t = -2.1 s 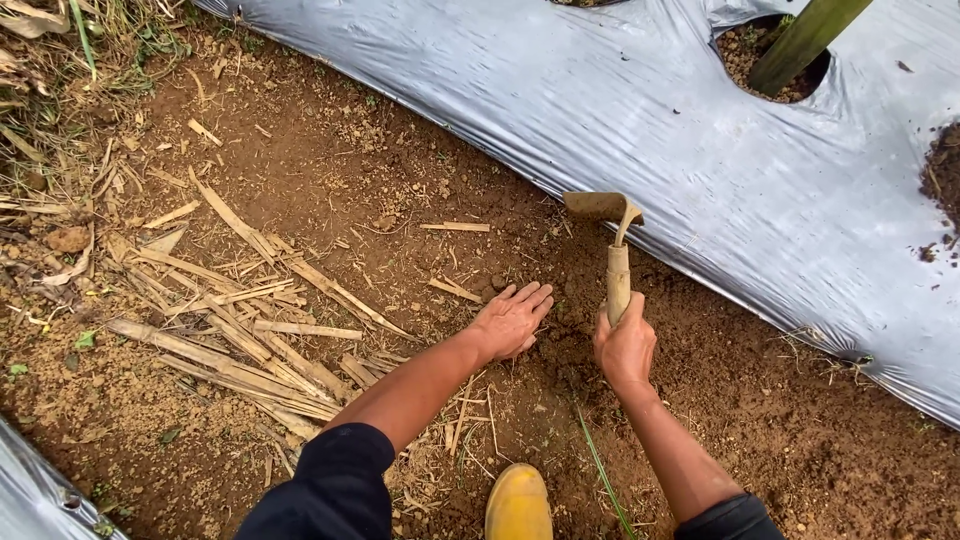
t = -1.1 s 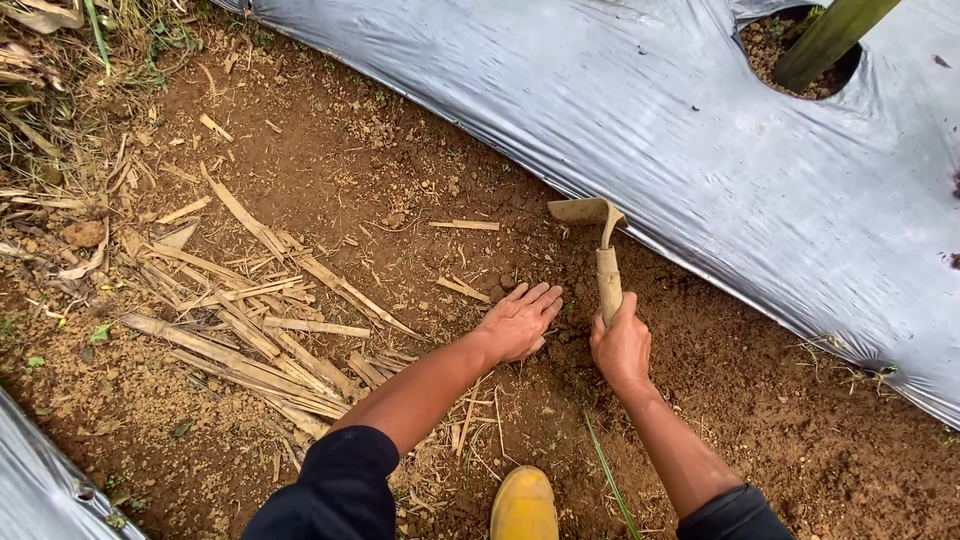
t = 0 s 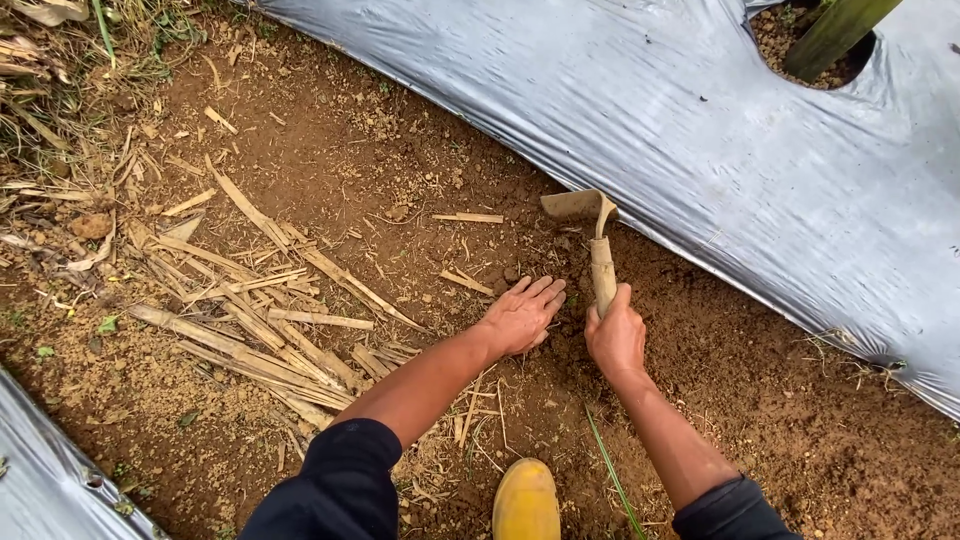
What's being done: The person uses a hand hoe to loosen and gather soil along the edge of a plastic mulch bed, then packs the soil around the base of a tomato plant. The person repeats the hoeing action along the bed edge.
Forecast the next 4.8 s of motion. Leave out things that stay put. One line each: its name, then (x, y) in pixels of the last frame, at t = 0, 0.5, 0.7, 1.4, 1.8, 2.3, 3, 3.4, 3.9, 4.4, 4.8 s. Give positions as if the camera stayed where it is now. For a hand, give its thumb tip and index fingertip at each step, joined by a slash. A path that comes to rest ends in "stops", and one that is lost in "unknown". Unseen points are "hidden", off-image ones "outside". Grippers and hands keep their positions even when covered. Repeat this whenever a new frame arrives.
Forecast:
wooden-handled hand hoe: (602, 255) (601, 255) (600, 253) (604, 282) (596, 335) (612, 265) (618, 294) (609, 279) (604, 285) (619, 306) (612, 302)
right hand: (591, 311)/(607, 300) (590, 312)/(604, 301) (590, 313)/(603, 299) (581, 335)/(592, 327) (578, 388)/(582, 378) (601, 323)/(613, 312) (592, 344)/(605, 336) (585, 332)/(596, 325) (581, 336)/(589, 332) (587, 361)/(594, 357) (592, 352)/(598, 349)

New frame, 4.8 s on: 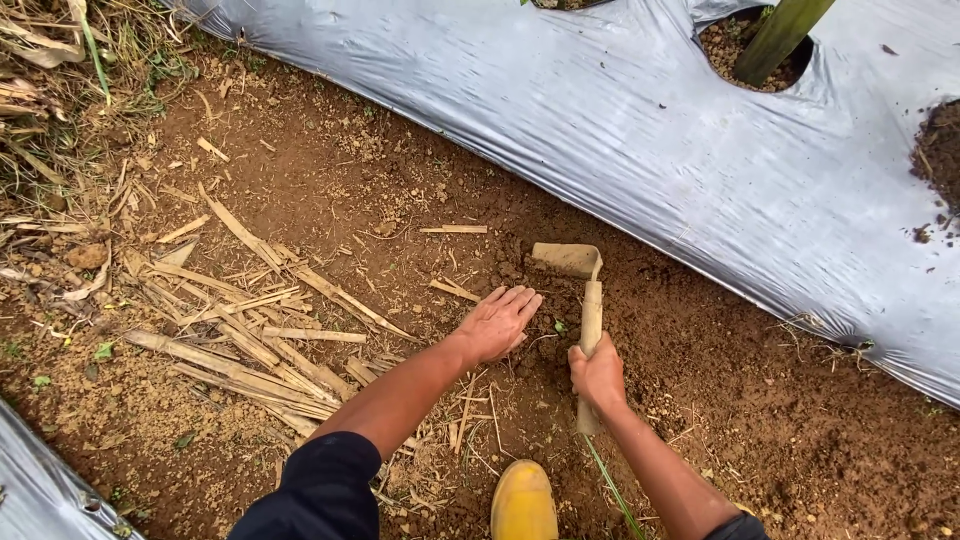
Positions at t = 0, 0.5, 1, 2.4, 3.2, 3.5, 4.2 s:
wooden-handled hand hoe: (593, 299) (588, 317) (609, 329) (591, 359) (599, 315) (597, 331) (590, 311)
left hand: (520, 337)/(536, 298) (522, 337)/(547, 295) (517, 335)/(548, 308) (535, 355)/(570, 316) (521, 355)/(546, 314) (521, 354)/(545, 313) (523, 349)/(531, 304)
right hand: (576, 347)/(582, 345) (572, 366)/(577, 362) (579, 379)/(584, 375) (559, 408)/(563, 405) (574, 366)/(578, 363) (573, 382)/(574, 381) (569, 358)/(572, 359)

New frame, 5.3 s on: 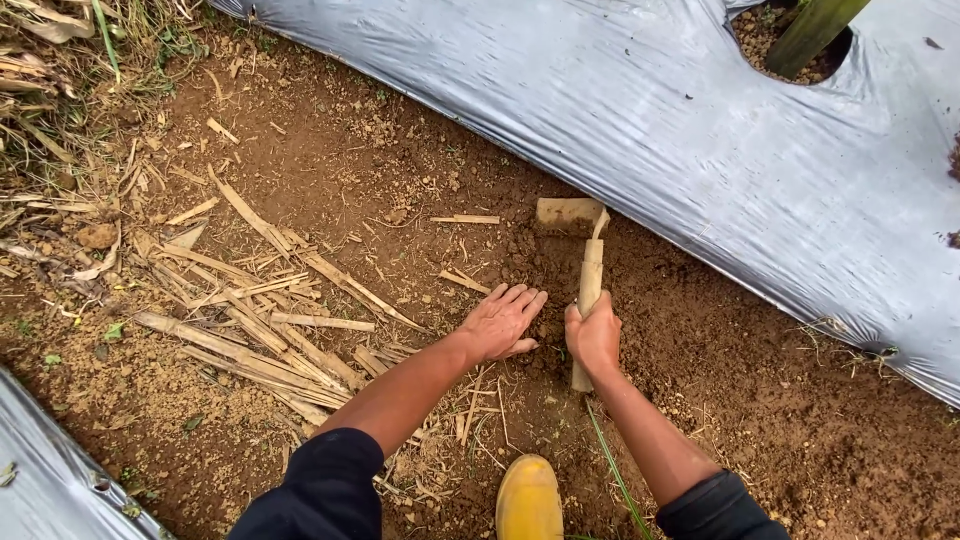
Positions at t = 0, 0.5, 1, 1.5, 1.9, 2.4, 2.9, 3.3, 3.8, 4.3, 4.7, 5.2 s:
wooden-handled hand hoe: (593, 258) (580, 241) (579, 303) (594, 348) (684, 339) (698, 351) stops
handful of brown soil: (557, 307) (557, 307) (550, 315) (566, 327) (561, 315) (561, 315) (561, 315) (561, 315) (535, 283) (518, 288) (519, 298) (507, 283)
left hand: (534, 348)/(541, 298) (533, 349)/(539, 299) (530, 352)/(531, 290) (546, 359)/(556, 292) (539, 362)/(528, 287) (549, 355)/(505, 292) (556, 347)/(502, 295) (549, 326)/(503, 286) (546, 302)/(489, 274) (542, 302)/(494, 275) (506, 303)/(503, 284) (497, 278)/(490, 257)
right hand: (573, 317)/(583, 311) (566, 303)/(575, 297) (581, 358)/(581, 351) (589, 394)/(600, 382) (640, 379)/(645, 375) (633, 348)/(667, 327) (592, 339)/(618, 320) (568, 310)/(589, 288) (571, 276)/(575, 251) (529, 280)/(521, 267) (535, 299)/(526, 285) (524, 274)/(517, 258)

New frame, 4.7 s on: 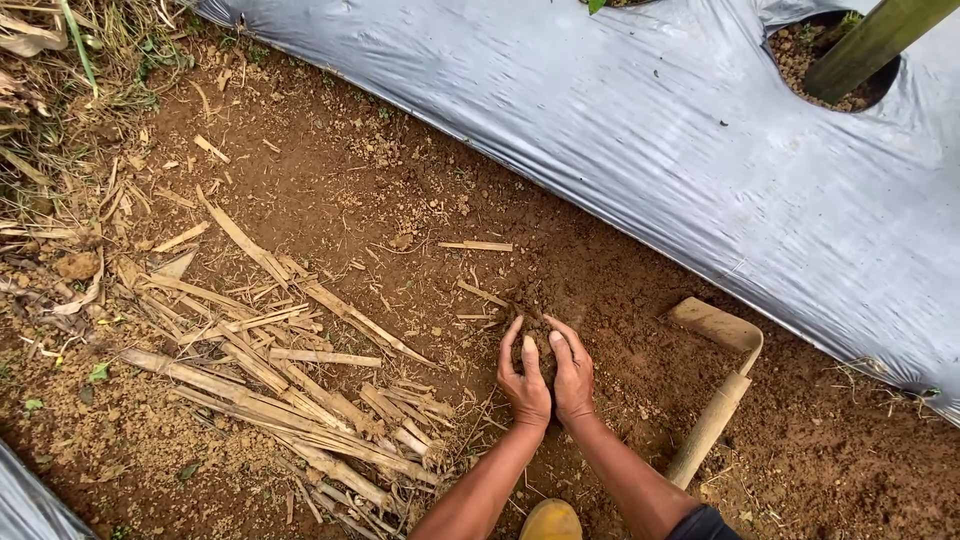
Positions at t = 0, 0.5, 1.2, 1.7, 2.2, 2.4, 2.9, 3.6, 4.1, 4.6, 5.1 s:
handful of brown soil: (537, 333) (531, 329) (482, 258) (632, 146) (666, 109) (666, 102) (607, 43) outside outside outside outside
left hand: (526, 342)/(521, 320) (524, 330)/(514, 304) (499, 236)/(472, 212) (687, 101)/(655, 77) (731, 61)/(701, 41) (720, 56)/(695, 42) (611, 2)/(593, 2) outside outside (630, 27)/outside (603, 13)/outside
right hand: (556, 337)/(545, 320) (553, 324)/(543, 303) (522, 243)/(505, 218) (685, 112)/(656, 116) (716, 95)/(692, 95) (709, 99)/(691, 93) (639, 7)/(634, 15) outside outside outside (644, 9)/outside

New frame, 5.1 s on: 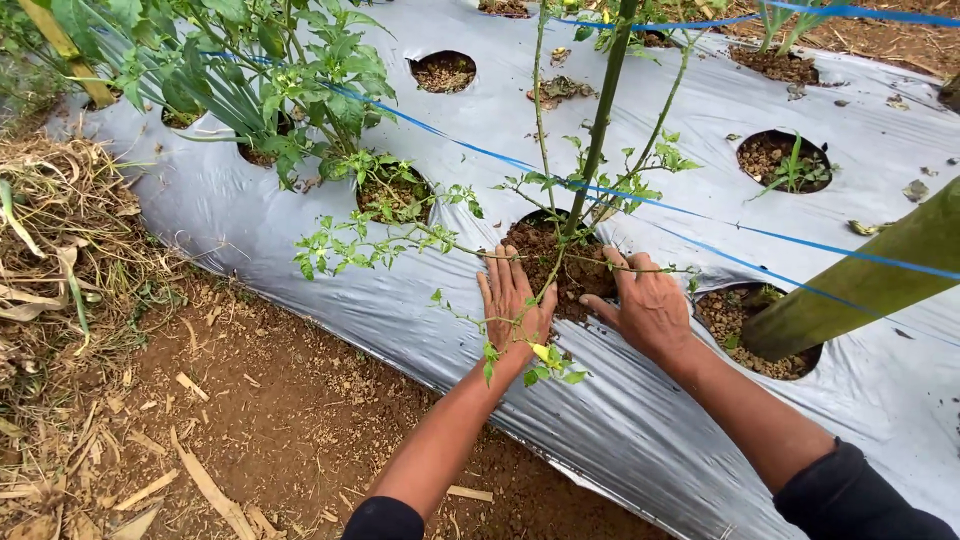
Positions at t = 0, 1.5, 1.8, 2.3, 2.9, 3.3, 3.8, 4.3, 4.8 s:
handful of brown soil: (561, 267) (555, 256) (550, 249) (557, 260) (559, 254) (555, 254) stops
left hand: (554, 285)/(512, 247) (558, 310)/(543, 272) (558, 301)/(550, 270) (524, 260)/(513, 218) (547, 318)/(535, 278) (538, 318)/(541, 303) (559, 302)/(555, 298) (561, 315)/(554, 289) (569, 299)/(560, 287)
right hand: (587, 299)/(608, 250) (575, 296)/(582, 256) (570, 289)/(573, 257) (591, 260)/(589, 228) (557, 345)/(553, 305) (583, 297)/(576, 292) (603, 271)/(600, 258) (594, 281)/(591, 263) (592, 272)/(595, 256)

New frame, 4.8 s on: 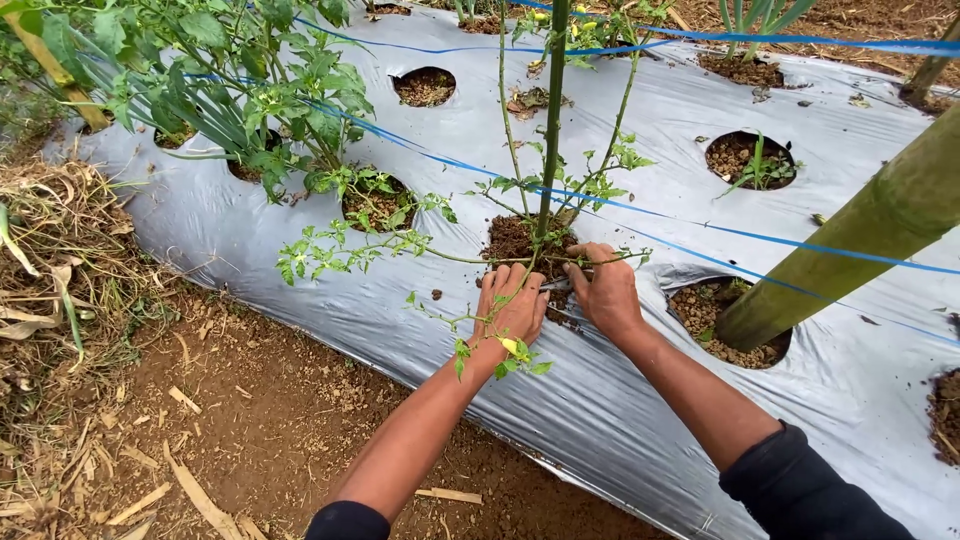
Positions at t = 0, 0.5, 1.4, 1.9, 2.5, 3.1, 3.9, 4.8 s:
wooden-handled hand hoe: hidden hidden outside outside outside outside outside (482, 495)
left hand: (546, 295)/(539, 285) (539, 297)/(528, 269) (599, 387)/(598, 351) (627, 497)/(618, 494) outside/(603, 534) (485, 497)/(488, 491) outside/(384, 504) (408, 464)/(417, 457)
right hand: (568, 268)/(569, 254) (583, 280)/(577, 265) (615, 364)/(610, 360) (669, 509)/(685, 485) outside/(666, 539) (523, 497)/(519, 484) outside outside

